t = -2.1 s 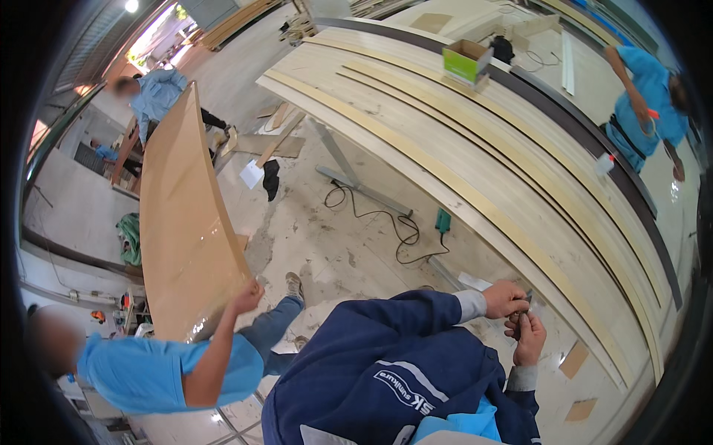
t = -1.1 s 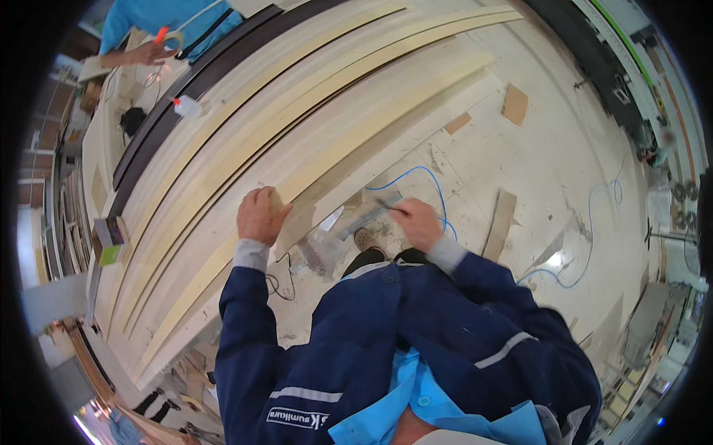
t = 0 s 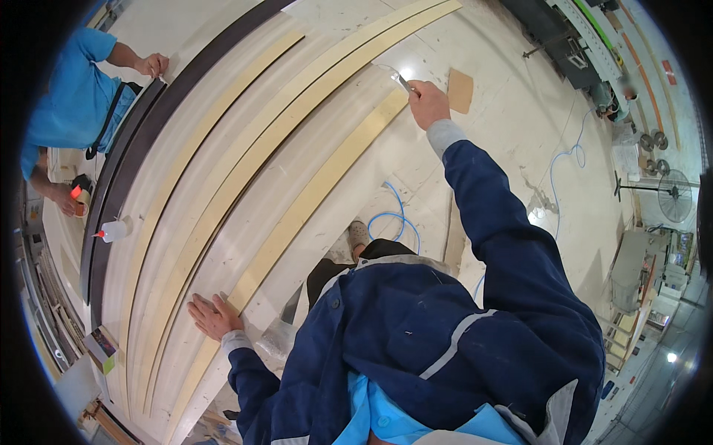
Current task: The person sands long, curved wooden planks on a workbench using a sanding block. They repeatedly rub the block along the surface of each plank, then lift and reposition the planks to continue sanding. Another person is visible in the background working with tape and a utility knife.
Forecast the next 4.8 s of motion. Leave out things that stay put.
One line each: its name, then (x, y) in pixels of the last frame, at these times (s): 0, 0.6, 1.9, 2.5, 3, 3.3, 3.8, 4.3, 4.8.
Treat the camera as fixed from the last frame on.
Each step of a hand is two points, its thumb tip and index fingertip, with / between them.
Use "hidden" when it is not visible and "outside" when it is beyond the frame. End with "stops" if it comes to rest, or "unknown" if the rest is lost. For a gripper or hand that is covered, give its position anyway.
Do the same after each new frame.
small metal scraper blade: (403, 82) (399, 87) (440, 78) (376, 124) (379, 120) (307, 209) (282, 245) (351, 135) (276, 212)
long pale yellow wooden strip: (228, 314) (212, 344) stops
right hand: (412, 94)/(410, 87) (401, 93)/(399, 88) (441, 87)/(442, 84) (385, 134)/(381, 130) (384, 131)/(380, 124) (316, 218)/(312, 214) (298, 257)/(290, 251) (349, 142)/(348, 131) (287, 225)/(278, 215)

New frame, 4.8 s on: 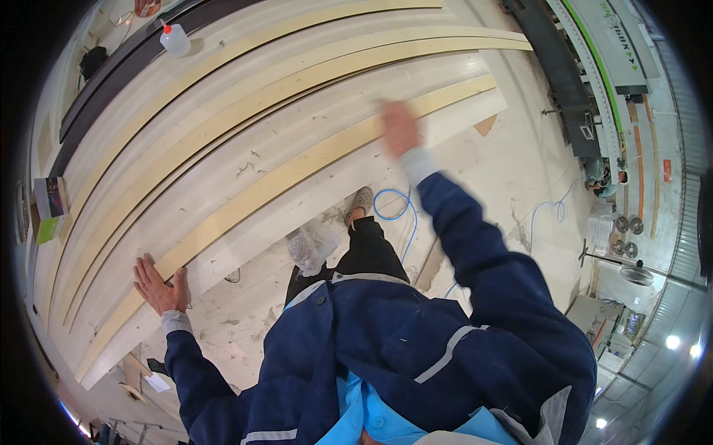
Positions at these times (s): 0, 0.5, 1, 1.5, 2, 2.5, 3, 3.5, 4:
small metal scraper blade: (380, 105) (261, 226) (448, 88) (208, 241) (349, 126) (397, 114) (208, 265) (181, 289) (261, 206)
left hand: (181, 269)/(144, 256) (179, 269)/(144, 255) (186, 270)/(149, 258) (179, 267)/(146, 255) (138, 309)/(113, 296) (138, 308)/(112, 296) (137, 308)/(112, 296) (141, 306)/(115, 295) (162, 291)/(141, 279)
right hand: (385, 120)/(379, 108) (286, 226)/(279, 218) (447, 100)/(447, 92) (219, 253)/(212, 244) (343, 143)/(347, 132) (400, 126)/(399, 112) (222, 275)/(211, 266) (199, 294)/(193, 288) (266, 218)/(263, 212)

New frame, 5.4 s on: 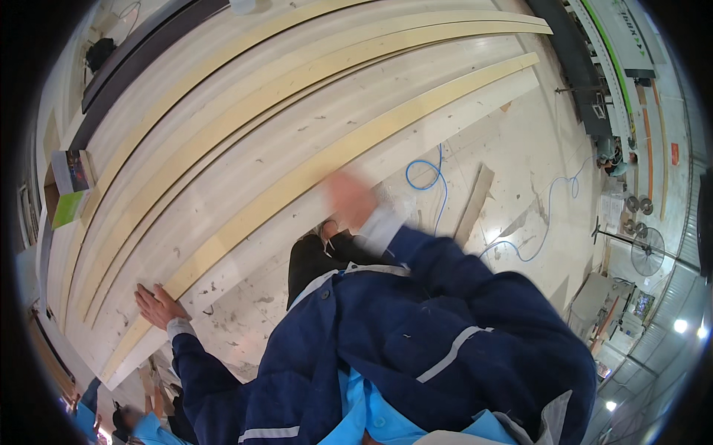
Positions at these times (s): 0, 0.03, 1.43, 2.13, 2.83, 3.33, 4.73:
small metal scraper blade: hidden hidden (202, 276) (202, 274) (284, 141) (280, 159) (274, 163)
left hand: (155, 286)/(138, 285) (155, 285)/(138, 284) (159, 280)/(140, 279) (139, 313)/(126, 312) (129, 302)/(123, 315) (139, 312)/(129, 320) (135, 84)/(131, 63)
right hand: (359, 157)/(351, 140) (339, 174)/(330, 159) (221, 277)/(207, 265) (225, 267)/(215, 261) (288, 153)/(289, 138) (281, 165)/(287, 160) (275, 172)/(276, 169)

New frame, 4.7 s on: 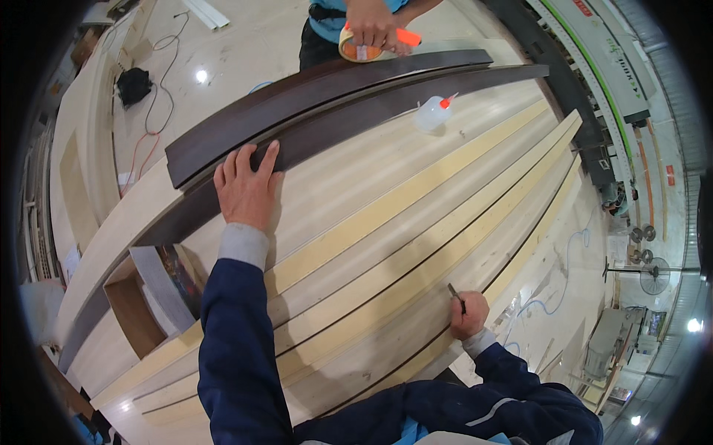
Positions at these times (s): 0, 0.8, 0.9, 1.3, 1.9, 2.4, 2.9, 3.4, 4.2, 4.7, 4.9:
small metal scraper blade: (455, 294) (454, 294) (454, 294) (454, 293) (454, 293) (456, 291) (455, 292) (453, 291) (452, 282) (518, 248) (491, 264)
left hand: (275, 177)/(273, 145) (280, 173)/(262, 141) (280, 171)/(260, 140) (282, 171)/(262, 142) (284, 171)/(268, 144) (287, 171)/(277, 144) (286, 171)/(269, 138) (310, 188)/(267, 150) (307, 339)/(281, 313) (232, 432)/(208, 431) (232, 429)/(208, 427)
right hand: (456, 301)/(459, 299) (455, 300)/(458, 299) (456, 300)/(458, 299) (456, 300)/(459, 299) (456, 300)/(459, 298) (458, 299)/(460, 296) (457, 299)/(460, 297) (456, 299)/(459, 297) (456, 293)/(458, 287) (515, 260)/(513, 254) (485, 274)/(485, 265)

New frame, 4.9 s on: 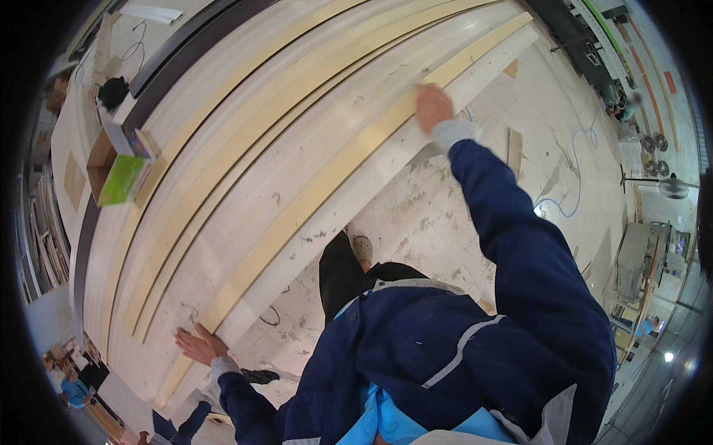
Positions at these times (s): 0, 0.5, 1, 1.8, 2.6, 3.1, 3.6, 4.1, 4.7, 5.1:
small metal scraper blade: (419, 88) (361, 120) (347, 148) (378, 133) (233, 287) (283, 228) (316, 182) (281, 206) (274, 240) (197, 373)
left hand: (197, 325)/(178, 329) (195, 322)/(178, 325) (195, 323)/(178, 325) (196, 323)/(178, 324) (197, 321)/(178, 323) (198, 320)/(179, 323) (170, 374)/(161, 380) (172, 377)/(161, 382) (175, 376)/(164, 381) (176, 372)/(164, 376)
right hand: (417, 99)/(414, 92) (361, 145)/(353, 133) (357, 165)/(351, 158) (368, 156)/(364, 147) (251, 286)/(243, 280) (295, 241)/(284, 231) (304, 200)/(305, 186) (284, 228)/(279, 214) (279, 254)/(273, 241) (208, 374)/(201, 368)

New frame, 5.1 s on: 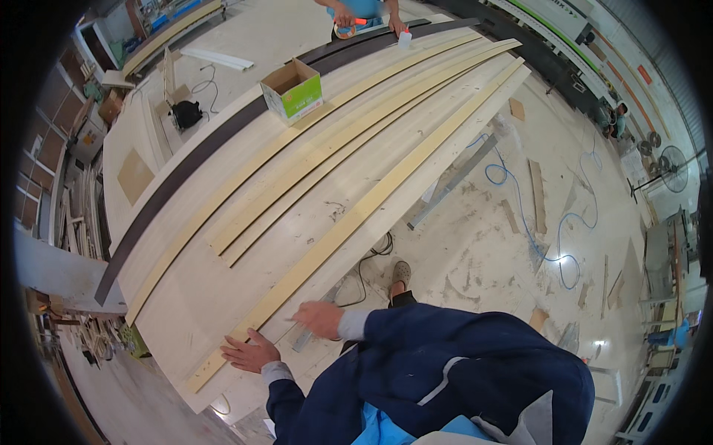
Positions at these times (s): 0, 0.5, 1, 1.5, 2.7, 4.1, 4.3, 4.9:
small metal scraper blade: (291, 319) (403, 265) (347, 294) (336, 325) (278, 320) (345, 214) (247, 330) (318, 264)
left hand: (248, 331)/(225, 338) (250, 330)/(227, 335) (251, 329)/(228, 334) (336, 321)/(336, 320) (195, 366)/(182, 378) (201, 364)/(188, 374) (201, 362)/(187, 372) (184, 383)/(175, 387)
right hand: (308, 319)/(298, 314) (402, 274)/(401, 271) (351, 301)/(354, 298) (342, 326)/(339, 328) (301, 311)/(290, 305) (349, 224)/(344, 216) (263, 329)/(254, 322) (325, 276)/(323, 266)

